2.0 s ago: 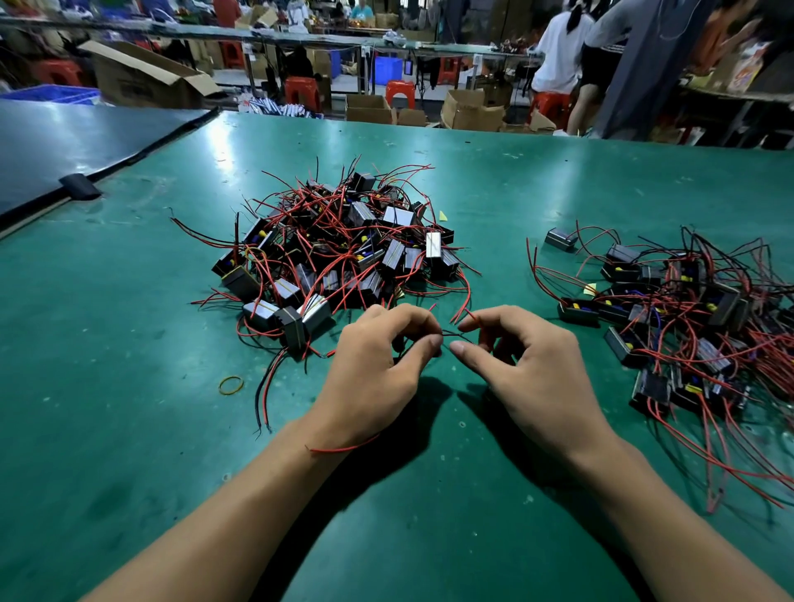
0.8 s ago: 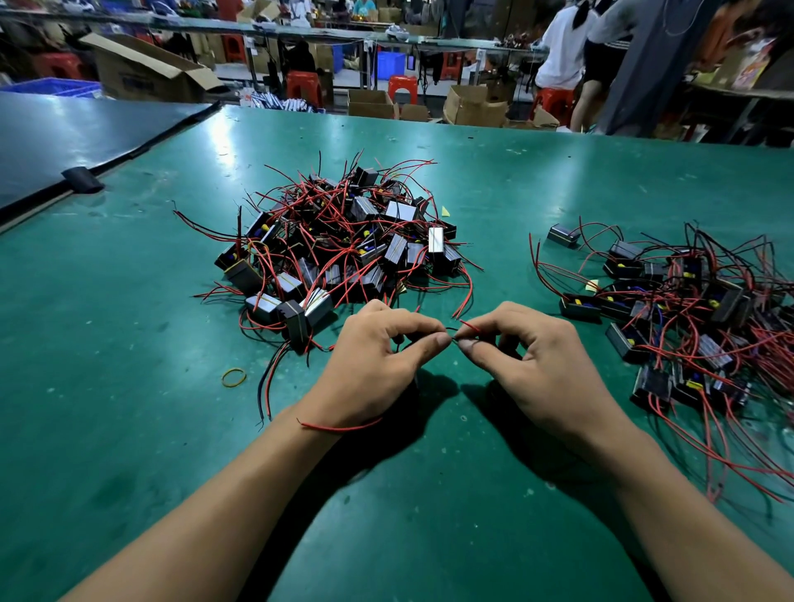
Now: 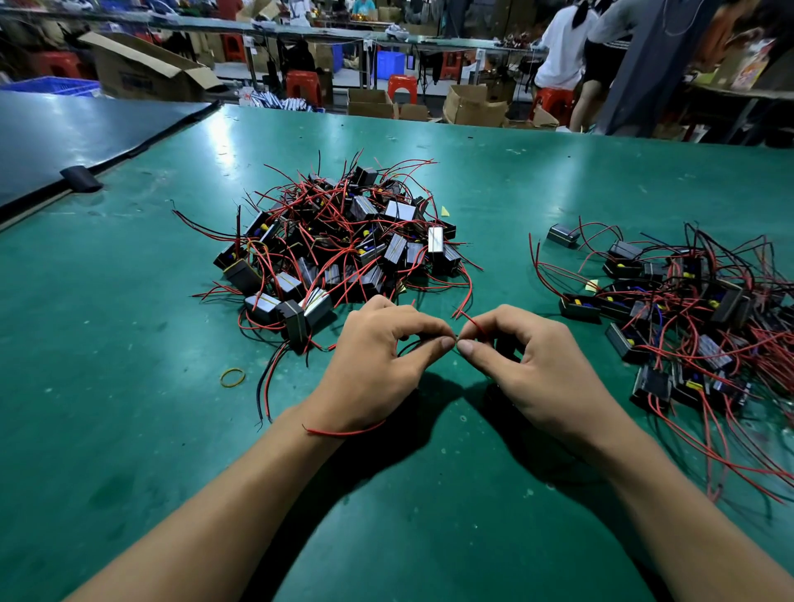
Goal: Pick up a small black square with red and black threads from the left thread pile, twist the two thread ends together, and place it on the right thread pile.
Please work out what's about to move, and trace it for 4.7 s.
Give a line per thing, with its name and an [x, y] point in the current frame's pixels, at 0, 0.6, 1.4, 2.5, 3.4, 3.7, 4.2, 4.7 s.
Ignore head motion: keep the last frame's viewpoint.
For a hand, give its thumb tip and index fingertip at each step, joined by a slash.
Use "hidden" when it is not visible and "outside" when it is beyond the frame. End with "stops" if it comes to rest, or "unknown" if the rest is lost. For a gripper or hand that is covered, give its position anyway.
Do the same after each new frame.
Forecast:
left hand: [454, 340]/[454, 334] [447, 336]/[451, 335] [429, 313]/[434, 314] [444, 323]/[445, 321] [465, 344]/[465, 339] [453, 340]/[453, 338] [456, 348]/[455, 344] [450, 337]/[451, 339]
right hand: [461, 345]/[463, 345] [465, 337]/[461, 337] [460, 335]/[456, 333] [459, 333]/[457, 325] [463, 323]/[469, 350] [461, 347]/[452, 322] [461, 341]/[463, 343] [456, 337]/[458, 347]

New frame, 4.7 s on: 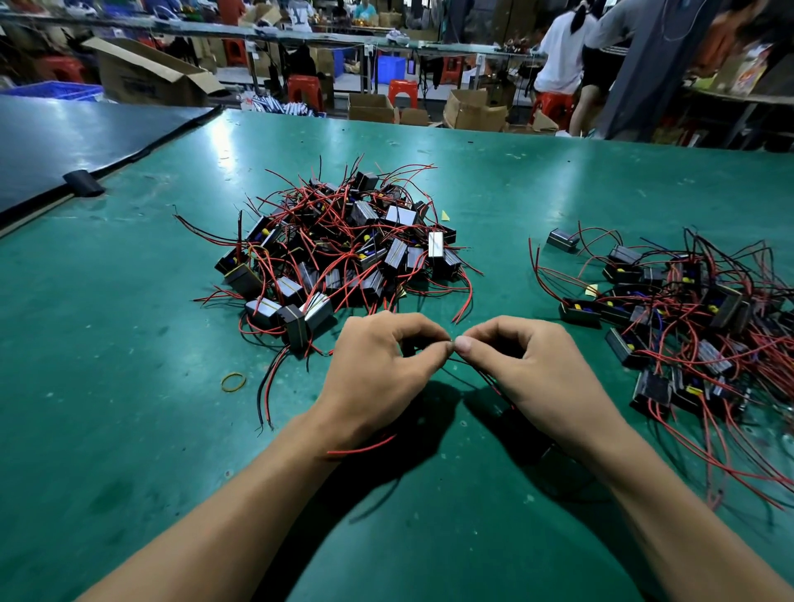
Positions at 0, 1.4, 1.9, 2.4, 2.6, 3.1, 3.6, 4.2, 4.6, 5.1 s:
small black module with red and black wires: hidden hidden hidden hidden [408, 387] [404, 387] [410, 405] [413, 409] [411, 410] [409, 402]
left hand: [450, 342]/[451, 344] [461, 350]/[461, 341] [452, 351]/[454, 336] [458, 354]/[456, 341] [404, 311]/[409, 295] [418, 332]/[423, 326] [430, 328]/[438, 333] [449, 342]/[451, 341] [454, 352]/[448, 351] [444, 349]/[447, 354]
right hand: [457, 342]/[459, 352] [462, 342]/[470, 359] [461, 352]/[459, 345] [458, 344]/[463, 364] [475, 323]/[471, 337] [460, 355]/[451, 350] [471, 341]/[458, 333] [464, 331]/[449, 333] [459, 336]/[449, 352] [452, 344]/[458, 347]

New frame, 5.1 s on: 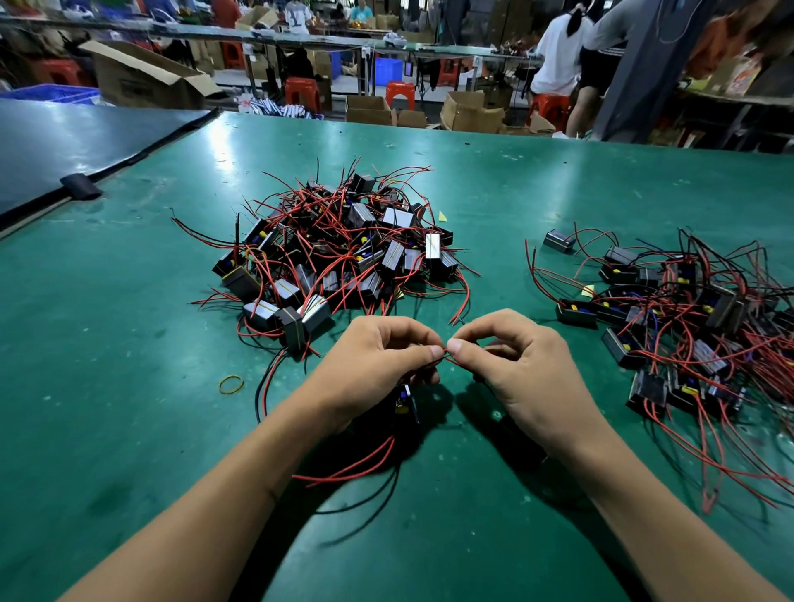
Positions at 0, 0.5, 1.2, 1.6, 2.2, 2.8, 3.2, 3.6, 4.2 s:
left hand: [440, 351]/[443, 356] [430, 338]/[432, 343] [439, 337]/[443, 339] [441, 337]/[444, 339] [445, 337]/[445, 338] [443, 339]/[446, 344] [445, 338]/[446, 345] [444, 337]/[449, 345] [448, 342]/[450, 354]
right hand: [447, 346]/[454, 349] [464, 343]/[462, 331] [449, 351]/[466, 336] [448, 350]/[465, 336] [449, 354]/[465, 340] [452, 343]/[446, 334] [455, 340]/[450, 333] [457, 342]/[445, 321] [455, 339]/[451, 341]

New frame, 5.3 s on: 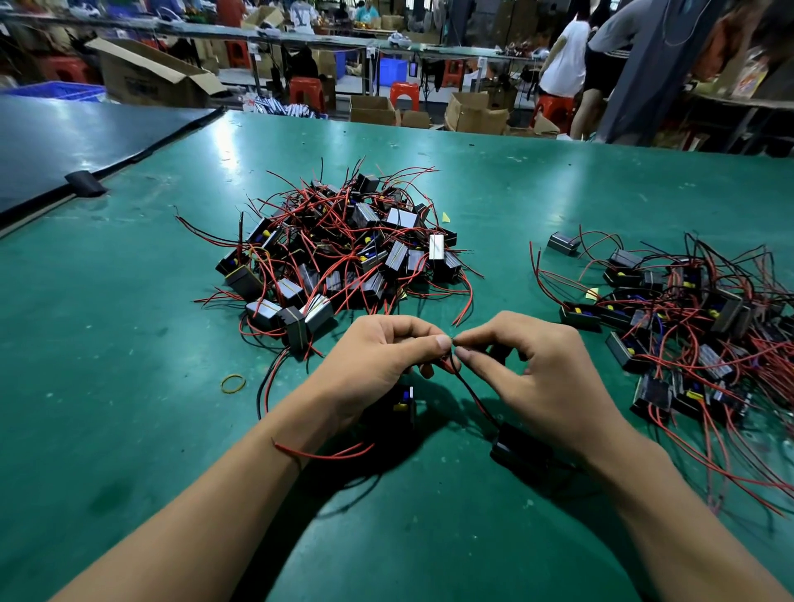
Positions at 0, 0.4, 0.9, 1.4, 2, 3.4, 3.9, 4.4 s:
small black module with red and black wires: [399, 407] [399, 406] [399, 404] [397, 404] [399, 403] hidden [629, 364] [629, 364]
small black module with red and black wires: [521, 452] [520, 455] [527, 460] [520, 457] [525, 462] [589, 314] [596, 328] [596, 328]
left hand: [448, 345]/[452, 355] [450, 345]/[454, 356] [452, 348]/[457, 358] [450, 348]/[453, 359] [453, 351]/[453, 360] [397, 324]/[410, 333] stops
right hand: [459, 354]/[456, 347] [459, 345]/[456, 337] [459, 340]/[465, 361] [458, 345]/[459, 340] [452, 348]/[457, 363] [552, 331]/[560, 347] [485, 335]/[491, 328] [502, 326]/[509, 313]

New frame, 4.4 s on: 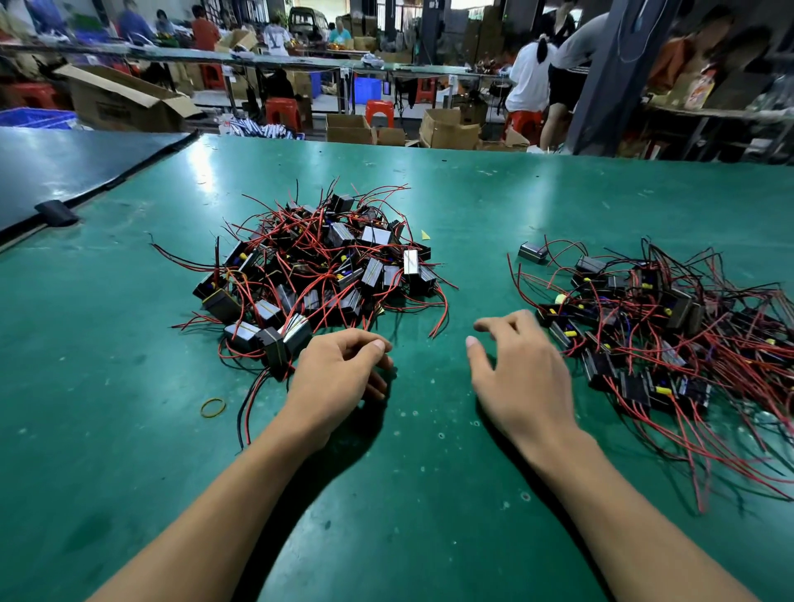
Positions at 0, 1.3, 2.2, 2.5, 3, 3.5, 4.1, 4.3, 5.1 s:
small black module with red and black wires: [411, 262] [402, 331] [378, 363] [393, 383] [377, 373] [392, 391] [391, 389] [389, 390] [382, 377]
left hand: [378, 343]/[391, 351] [380, 324]/[391, 335] [376, 361]/[383, 358] [399, 379]/[405, 380] [391, 346]/[388, 361] [407, 372]/[404, 382] [401, 372]/[401, 374] [399, 373]/[402, 371] [384, 354]/[371, 307]
right hand: [474, 338]/[480, 325] [407, 331]/[407, 323] [409, 282]/[419, 277] [419, 281]/[423, 279] [373, 264]/[377, 287] [398, 252]/[396, 268] [344, 260]/[350, 254] [359, 281]/[361, 263] [353, 234]/[362, 229]

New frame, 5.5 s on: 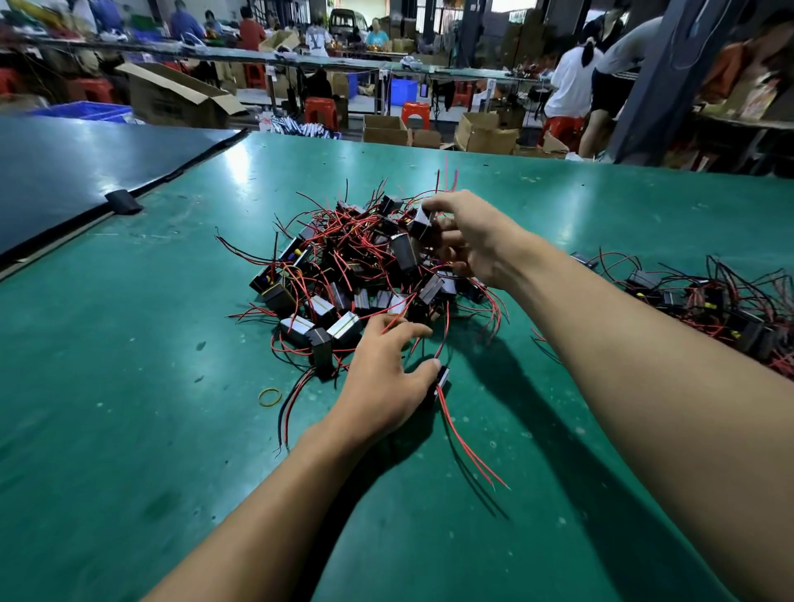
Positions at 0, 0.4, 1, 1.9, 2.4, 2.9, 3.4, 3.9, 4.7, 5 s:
small black module with red and black wires: [438, 379] [441, 377] [433, 381] [433, 381] [433, 381] [433, 381] [433, 381] [433, 381] [498, 390] [522, 393]
small black module with red and black wires: [421, 223] [444, 192] [416, 289] [438, 336] [430, 339] [415, 337] [400, 338] [416, 349] [444, 360] hidden
left hand: [439, 357]/[432, 328] [444, 355]/[444, 337] [423, 335]/[402, 287] [411, 324]/[420, 313] [435, 336]/[431, 329] [415, 340]/[422, 317] [406, 320]/[409, 329] [422, 328]/[428, 328] [441, 336]/[449, 335] [454, 362]/[455, 341]
right hand: [423, 203]/[432, 219] [441, 193]/[434, 208] [442, 301]/[414, 276] [434, 283]/[435, 290] [415, 302]/[418, 290] [398, 282]/[416, 281] [409, 259]/[405, 261] [446, 230]/[440, 226] [449, 260]/[435, 262] [487, 304]/[483, 309]

